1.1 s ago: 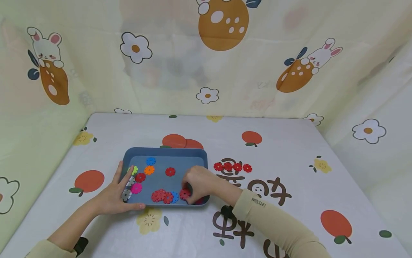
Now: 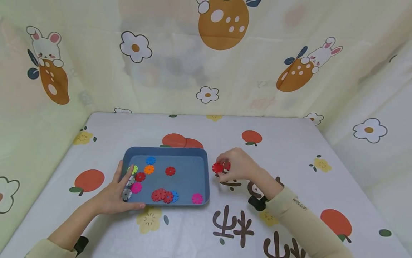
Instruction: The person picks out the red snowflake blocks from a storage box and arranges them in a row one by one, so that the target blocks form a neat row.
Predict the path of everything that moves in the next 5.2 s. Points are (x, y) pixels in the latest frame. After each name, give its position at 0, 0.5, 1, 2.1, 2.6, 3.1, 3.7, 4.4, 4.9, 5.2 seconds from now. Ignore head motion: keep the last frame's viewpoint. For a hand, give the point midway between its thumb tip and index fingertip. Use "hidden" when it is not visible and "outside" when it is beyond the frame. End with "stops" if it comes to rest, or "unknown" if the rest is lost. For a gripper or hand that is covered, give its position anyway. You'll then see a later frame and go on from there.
red snowflake block: (217, 168) (244, 163) (256, 164) (257, 167) stops
right hand: (224, 169) (249, 163) (259, 164) (262, 167) (259, 163) (240, 162) (210, 165) (188, 169) (180, 170) (178, 171)

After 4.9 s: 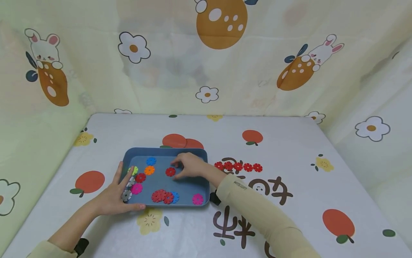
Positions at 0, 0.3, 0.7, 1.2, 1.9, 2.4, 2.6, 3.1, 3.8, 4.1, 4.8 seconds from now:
red snowflake block: (170, 172) (170, 172) (171, 173) (176, 176) (180, 178) (186, 172) (192, 168) (220, 159) (255, 159) (262, 160) (268, 166)
right hand: (180, 171) (178, 172) (179, 173) (185, 178) (188, 178) (193, 172) (199, 168) (225, 161) (259, 159) (265, 161) (271, 167)

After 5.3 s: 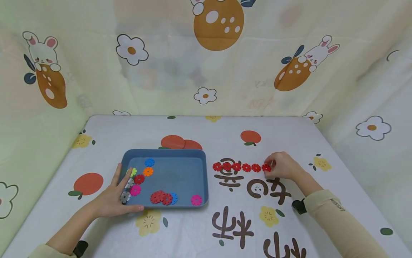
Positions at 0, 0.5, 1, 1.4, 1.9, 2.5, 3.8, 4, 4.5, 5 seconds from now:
red snowflake block: (166, 199) (166, 199) (166, 199) (166, 199) (166, 199) (166, 199) (170, 197) (173, 193) (188, 181) (211, 172)
right hand: (269, 168) (264, 163) (245, 164) (224, 167) (199, 178) (179, 193) (179, 196) (182, 192) (196, 181) (218, 172)

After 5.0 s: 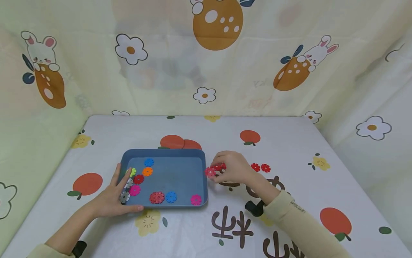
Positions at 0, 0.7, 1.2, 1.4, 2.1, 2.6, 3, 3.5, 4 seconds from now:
red snowflake block: (210, 172) (253, 163) (270, 164) (274, 166) (277, 168) stops
right hand: (218, 172) (258, 163) (275, 163) (278, 165) (281, 169) (281, 169) (276, 165) (250, 161) (217, 165)

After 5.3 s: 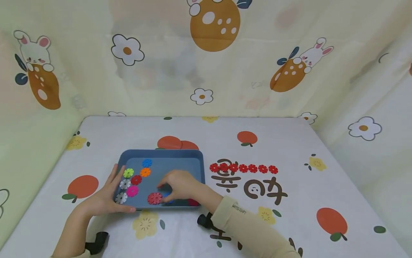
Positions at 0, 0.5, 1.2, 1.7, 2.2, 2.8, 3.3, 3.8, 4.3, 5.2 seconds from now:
red snowflake block: (157, 198) (156, 198) (158, 193) (171, 181) (195, 175) (229, 168) (257, 165) (277, 164) (282, 168) (282, 169)
right hand: (168, 193) (163, 197) (164, 194) (178, 181) (200, 176) (233, 169) (262, 166) (280, 165) (285, 168) (280, 165)

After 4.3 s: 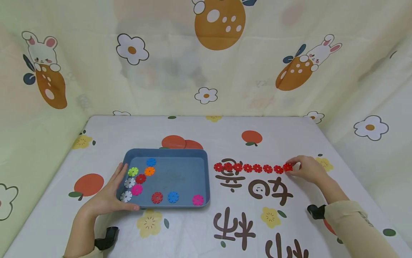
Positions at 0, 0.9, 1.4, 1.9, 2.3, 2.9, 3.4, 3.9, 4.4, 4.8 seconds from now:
right hand: (290, 167) (285, 165) (265, 162) (237, 165) (215, 171) (182, 183) (168, 195) (166, 197) (169, 196) (172, 193)

